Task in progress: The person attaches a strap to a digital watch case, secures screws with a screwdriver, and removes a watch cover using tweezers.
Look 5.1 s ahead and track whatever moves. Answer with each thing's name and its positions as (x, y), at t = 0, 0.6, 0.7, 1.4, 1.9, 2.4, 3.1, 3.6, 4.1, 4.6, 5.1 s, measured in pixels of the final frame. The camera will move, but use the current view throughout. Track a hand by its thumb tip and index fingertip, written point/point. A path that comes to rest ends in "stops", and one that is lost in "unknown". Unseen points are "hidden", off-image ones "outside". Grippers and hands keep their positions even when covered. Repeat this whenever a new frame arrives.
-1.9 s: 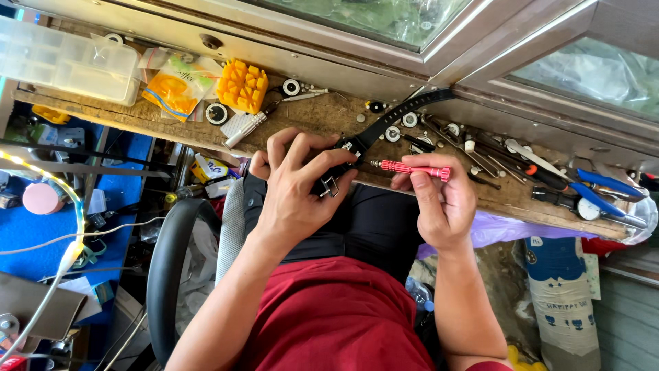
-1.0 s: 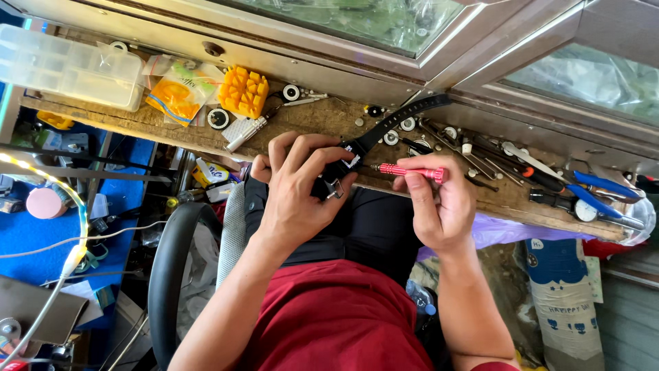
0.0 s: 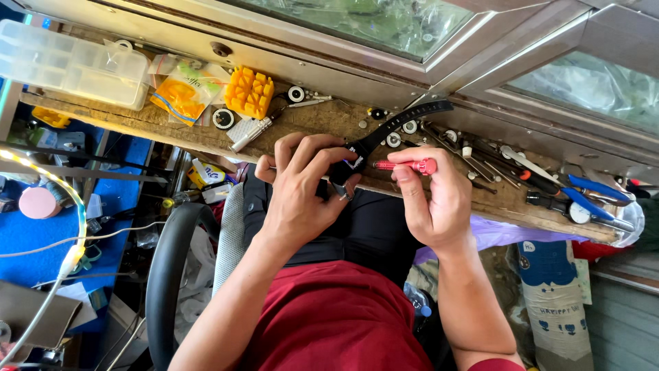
black digital wristwatch with yellow trim: (352, 158) (353, 158) (353, 158) (357, 154) (414, 129) stops
red precision screwdriver: (404, 166) (411, 162) (414, 160) (418, 155) (427, 174) (414, 235) (415, 239) (425, 218) (432, 191) (459, 171) (460, 173)
left hand: (359, 175)/(357, 156) (360, 175)/(357, 156) (362, 176)/(359, 157) (368, 162)/(367, 154) (346, 144)/(345, 131) (314, 191)/(320, 179) (337, 211)/(344, 202) (367, 203)/(373, 194) (392, 176)/(399, 162) (437, 144)/(449, 139) (459, 154)/(466, 143)
right hand: (402, 162)/(393, 156) (415, 159)/(403, 155) (419, 159)/(405, 152) (428, 155)/(415, 147) (437, 183)/(434, 169) (426, 249)/(429, 233) (433, 256)/(432, 238) (454, 231)/(438, 218) (458, 206)/(442, 193) (483, 186)/(467, 175) (484, 184)/(465, 172)

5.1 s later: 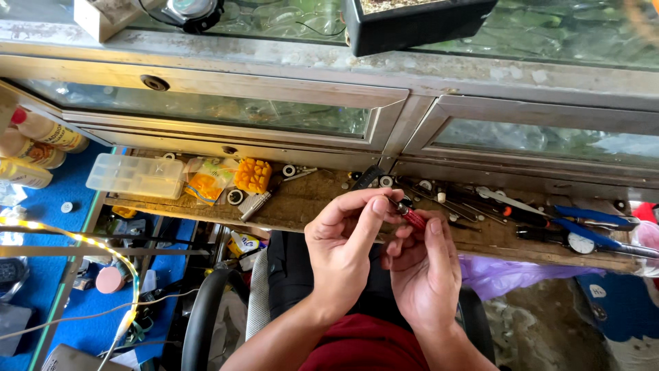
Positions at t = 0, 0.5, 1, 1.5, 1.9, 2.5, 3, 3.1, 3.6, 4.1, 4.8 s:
black digital wristwatch with yellow trim: (359, 185) (359, 185) (359, 185) (359, 185) (359, 185) (315, 216) (315, 213) (314, 213) stops
red precision screwdriver: (414, 217) (413, 216) (421, 214) (421, 208) (414, 211) (392, 219) (389, 221) (389, 221) (386, 219) (382, 215) (381, 216)
left hand: (381, 204)/(387, 195) (378, 203)/(385, 194) (363, 222)/(359, 203) (279, 213)/(279, 187) (336, 246)/(315, 195) (331, 234)/(325, 213) (328, 232)/(326, 219) (327, 231)/(326, 220) (326, 227)/(325, 220) stops
right hand: (435, 225)/(418, 216) (433, 223)/(413, 214) (441, 221)/(424, 213) (440, 209)/(428, 201) (421, 208)/(414, 202) (394, 213)/(392, 211) (388, 217)/(388, 215) (389, 216)/(388, 213) (384, 213)/(386, 214) (383, 208)/(384, 213) (381, 209)/(384, 213)

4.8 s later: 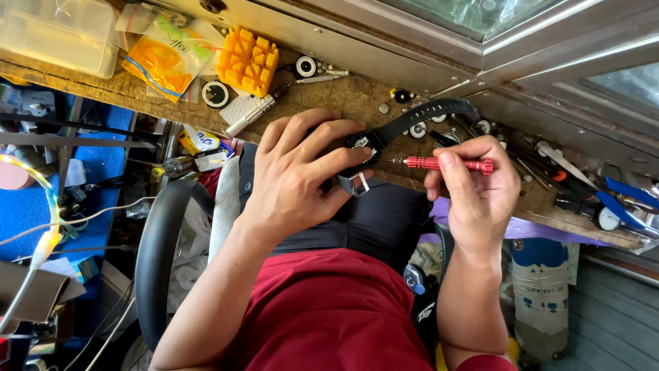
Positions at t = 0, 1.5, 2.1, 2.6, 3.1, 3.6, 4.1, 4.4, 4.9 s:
red precision screwdriver: (441, 163) (444, 159) (439, 159) (437, 160) (434, 167) (398, 168) (406, 155) stops
left hand: (373, 164)/(370, 154) (374, 167)/(369, 155) (374, 165)/(369, 154) (374, 165)/(368, 154) (367, 164)/(370, 154) (356, 170)/(364, 159) (361, 174)/(370, 159) (368, 176)/(373, 159) (367, 174)/(373, 160)
right hand: (445, 154)/(444, 160) (460, 148)/(451, 152) (454, 151)/(443, 154) (450, 152)/(442, 154) (396, 156)/(423, 157) (379, 169)/(413, 162) (381, 159)/(416, 146) (381, 153)/(421, 147) (383, 163)/(432, 165)

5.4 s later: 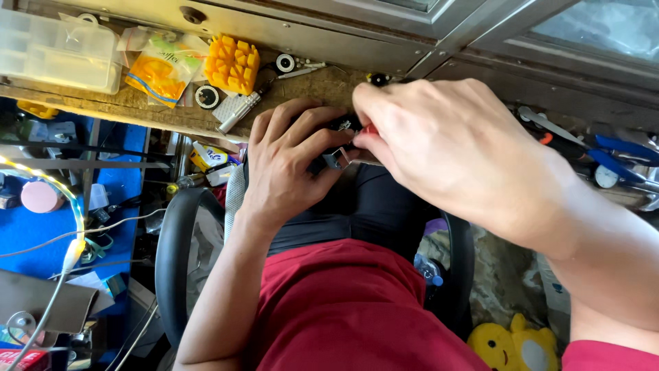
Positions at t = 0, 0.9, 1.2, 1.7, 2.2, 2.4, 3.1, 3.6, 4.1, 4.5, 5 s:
black digital wristwatch with yellow trim: (346, 130) (346, 129) (347, 128) (346, 130) (327, 128) (333, 135) (409, 202) (428, 210) (426, 199) (418, 199) (426, 206)
red precision screwdriver: (369, 131) (371, 129) (372, 129) (400, 131) (428, 133) (422, 127) (432, 131) stops
left hand: (346, 153)/(348, 139) (354, 150)/(352, 139) (354, 150)/(353, 138) (361, 151)/(349, 141) (315, 113)/(326, 124) (306, 113)/(323, 134) (395, 179)/(387, 197) (411, 194)/(412, 203) (399, 203)/(393, 201) (386, 205)/(381, 205) (413, 215)/(387, 227)
right hand: (359, 138)/(386, 123) (358, 141)/(388, 121) (357, 144)/(383, 117) (355, 136)/(387, 136) (428, 137)/(428, 130) (423, 130)/(417, 127) (400, 243)/(450, 181) (398, 223)/(449, 181) (404, 210)/(461, 180) (401, 230)/(449, 184) (406, 230)/(446, 181)

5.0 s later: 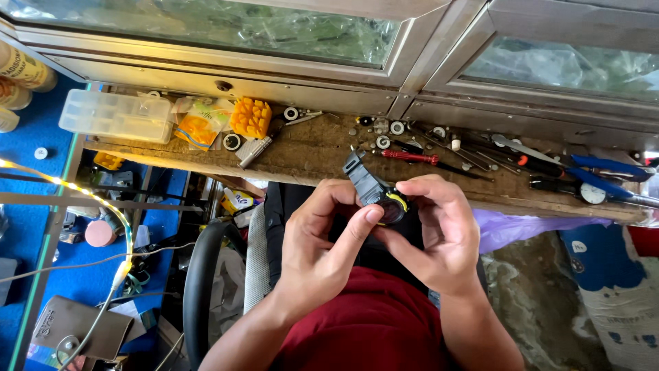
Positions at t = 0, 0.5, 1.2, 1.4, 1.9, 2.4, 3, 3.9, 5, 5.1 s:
left hand: (373, 209)/(356, 221) (368, 208)/(368, 198) (370, 205)/(372, 200) (375, 205)/(376, 196) (375, 204)/(375, 189) (376, 202)/(369, 208) (377, 203)/(372, 210) (372, 199)/(374, 197) (371, 191)/(370, 197) (370, 192)/(371, 196)
right hand: (381, 231)/(407, 188) (400, 219)/(416, 189) (396, 221)/(410, 177) (398, 223)/(405, 180) (403, 213)/(402, 179) (402, 209)/(423, 201) (408, 209)/(407, 184) (402, 207)/(403, 184) (403, 203)/(415, 189) (404, 201)/(415, 187)

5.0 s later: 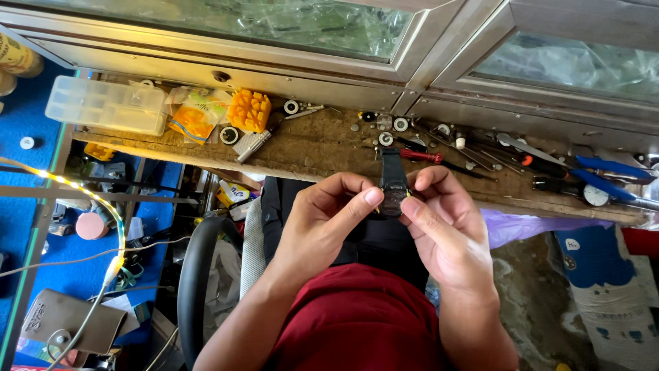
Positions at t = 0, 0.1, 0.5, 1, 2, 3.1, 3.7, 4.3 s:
black digital wristwatch with yellow trim: (392, 200) (392, 200) (393, 191) (393, 194) (381, 182) (390, 195) (396, 204) (394, 199)
left hand: (377, 192)/(376, 197) (376, 193)/(377, 197) (374, 197)/(366, 176) (379, 199)/(379, 190) (365, 194)/(369, 168) (375, 203)/(377, 180) (381, 207)/(390, 178) (379, 205)/(387, 177)
right hand: (409, 204)/(421, 189) (410, 202)/(422, 188) (410, 196)/(423, 180) (410, 194)/(421, 180) (389, 200)/(412, 169) (420, 195)/(406, 170) (423, 204)/(399, 167) (421, 200)/(403, 160)

